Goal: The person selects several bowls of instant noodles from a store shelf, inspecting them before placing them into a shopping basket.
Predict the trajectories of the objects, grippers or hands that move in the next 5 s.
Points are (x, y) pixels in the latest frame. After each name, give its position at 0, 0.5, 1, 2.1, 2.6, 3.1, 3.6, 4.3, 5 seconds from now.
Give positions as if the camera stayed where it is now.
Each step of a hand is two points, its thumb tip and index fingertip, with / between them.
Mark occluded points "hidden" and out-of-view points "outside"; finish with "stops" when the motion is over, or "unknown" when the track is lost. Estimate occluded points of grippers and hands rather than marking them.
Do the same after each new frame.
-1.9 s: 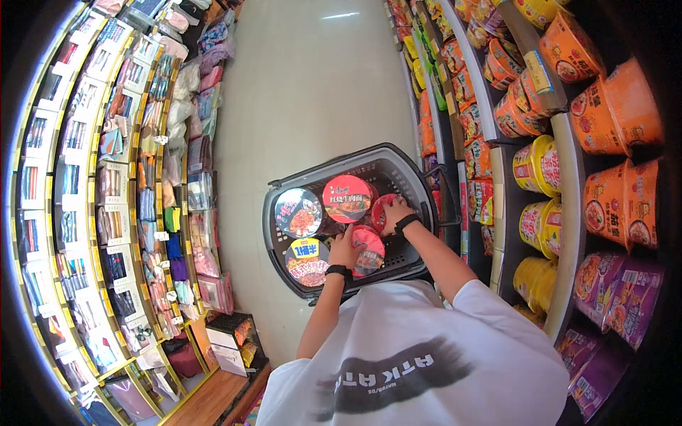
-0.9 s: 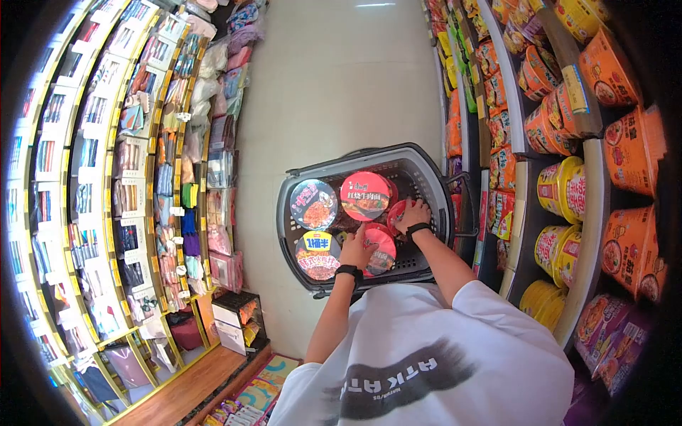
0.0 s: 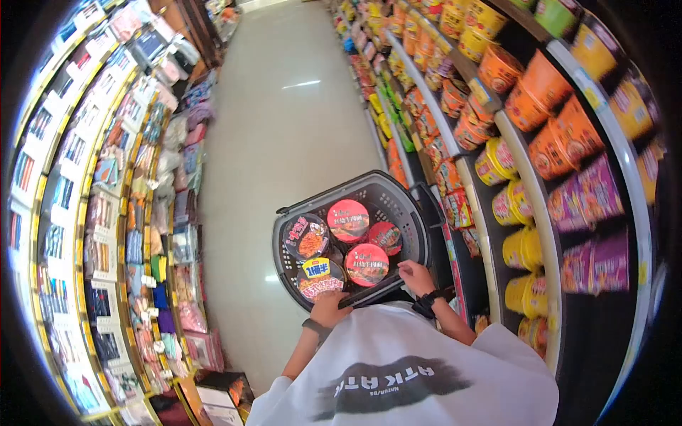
left hand: (352, 309)/(347, 293) (339, 318)/(341, 306) (380, 361)/(382, 349) outside unknown
right hand: (399, 274)/(400, 268) (404, 375)/(401, 368) outside/(399, 425) outside unknown

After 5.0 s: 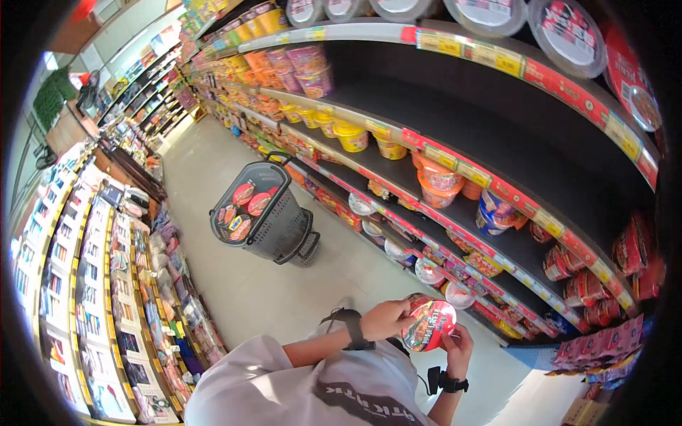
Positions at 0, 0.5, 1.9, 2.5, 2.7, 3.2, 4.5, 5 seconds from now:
red instant noodle bowl: (427, 324) (381, 300) (234, 225) (251, 166) (253, 172) (245, 174) (264, 181) (268, 183)
left hand: (415, 320)/(405, 315) (364, 302)/(357, 297) (232, 238)/(232, 237) (247, 177)/(246, 174) (259, 189)/(260, 187) (231, 226)/(236, 225) (254, 187)/(259, 188) (229, 243)/(236, 243)
right hand: (445, 335)/(449, 326) (407, 307)/(411, 300) (255, 229)/(258, 223) (264, 173)/(268, 168) (262, 183)/(266, 182) (308, 283)/(313, 287) (300, 354)/(305, 358) (308, 336)/(312, 337)

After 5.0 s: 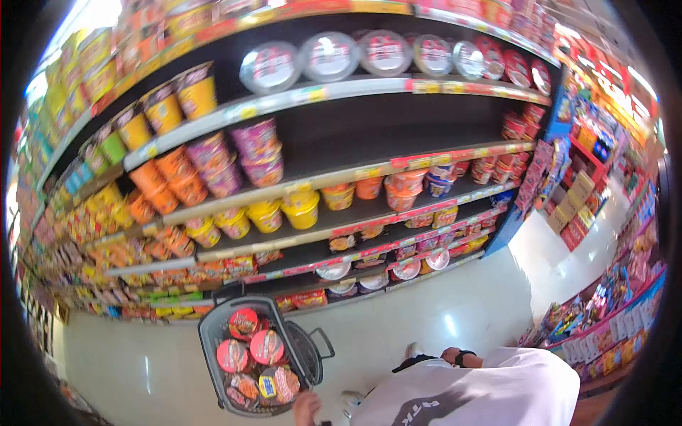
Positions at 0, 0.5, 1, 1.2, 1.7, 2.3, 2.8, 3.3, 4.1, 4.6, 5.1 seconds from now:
red instant noodle bowl: (515, 127) (515, 127) (515, 127) (515, 127) (515, 127) (515, 122) (526, 123) (525, 239) (470, 353) (353, 368) (316, 359)
left hand: (311, 398)/(312, 391) (447, 304)/(439, 295) (506, 293)/(507, 298) (510, 283)/(510, 290) (523, 215)/(522, 218) (515, 123)/(503, 118) (532, 131)/(525, 120) (539, 246)/(527, 253) (492, 355)/(475, 372) (368, 382)/(347, 390) (313, 376)/(305, 375)
right hand: (440, 362)/(440, 361) (470, 339)/(469, 341) (501, 310)/(495, 316) (502, 313)/(495, 317) (516, 256)/(512, 256) (532, 136)/(531, 132) (535, 136)/(530, 127) (537, 223)/(527, 222) (479, 328)/(474, 330) (371, 345)/(365, 342) (333, 346)/(333, 340)

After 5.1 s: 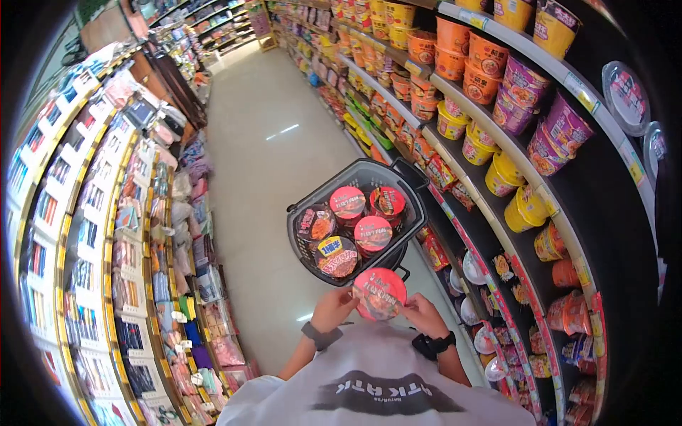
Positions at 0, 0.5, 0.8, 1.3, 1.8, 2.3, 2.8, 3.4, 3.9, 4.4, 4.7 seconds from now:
red instant noodle bowl: (378, 294) (335, 252) (335, 256) (338, 247) hidden hidden hidden hidden hidden (334, 251) (334, 251)
left hand: (359, 299)/(357, 289) (313, 255)/(314, 249) (314, 256)/(317, 254) (353, 273)/(359, 262) (451, 415)/(447, 416) outside outside unknown
right hand: (398, 307)/(405, 305) (347, 269)/(352, 262) (343, 294)/(345, 290) (394, 346)/(389, 343) (441, 409)/(437, 400) outside outside unknown

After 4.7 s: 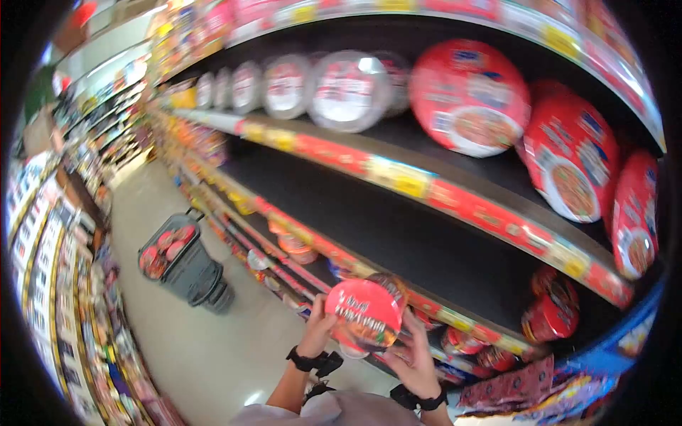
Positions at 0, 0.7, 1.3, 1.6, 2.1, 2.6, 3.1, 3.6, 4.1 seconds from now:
red instant noodle bowl: (363, 315) (206, 327) (148, 270) (129, 250) (127, 234) (135, 240) (142, 247) stops
left hand: (333, 312)/(335, 299) (188, 327)/(192, 335) (133, 273)/(143, 277) (119, 254)/(126, 257) (117, 238)/(121, 240) (128, 243)/(134, 247) (131, 255)/(136, 258) (156, 264)/(165, 261) (178, 315)/(191, 320)
right hand: (385, 355)/(404, 315) (216, 329)/(216, 319) (156, 259)/(156, 257) (141, 246)/(140, 241) (132, 238)/(135, 228) (136, 244)/(138, 234) (150, 277)/(158, 277) (170, 280)/(177, 280) (198, 314)/(199, 311)

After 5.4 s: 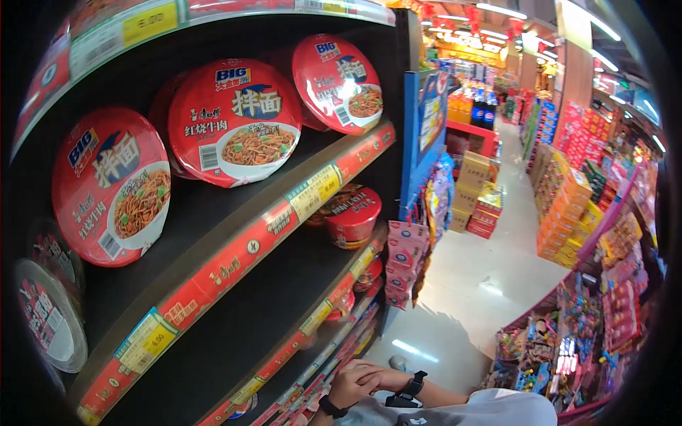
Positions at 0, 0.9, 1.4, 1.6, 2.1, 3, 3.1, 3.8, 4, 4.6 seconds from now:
red instant noodle bowl: (353, 216) (348, 214) (330, 300) (314, 371) outside hidden hidden hidden hidden hidden
left hand: (380, 377)/(379, 367) (358, 221)/(341, 212) (354, 322)/(339, 317) (336, 392)/(322, 391) outside unknown
right hand: (360, 381)/(351, 383) (390, 231)/(385, 197) (403, 306)/(377, 266) (380, 367)/(347, 339) outside unknown

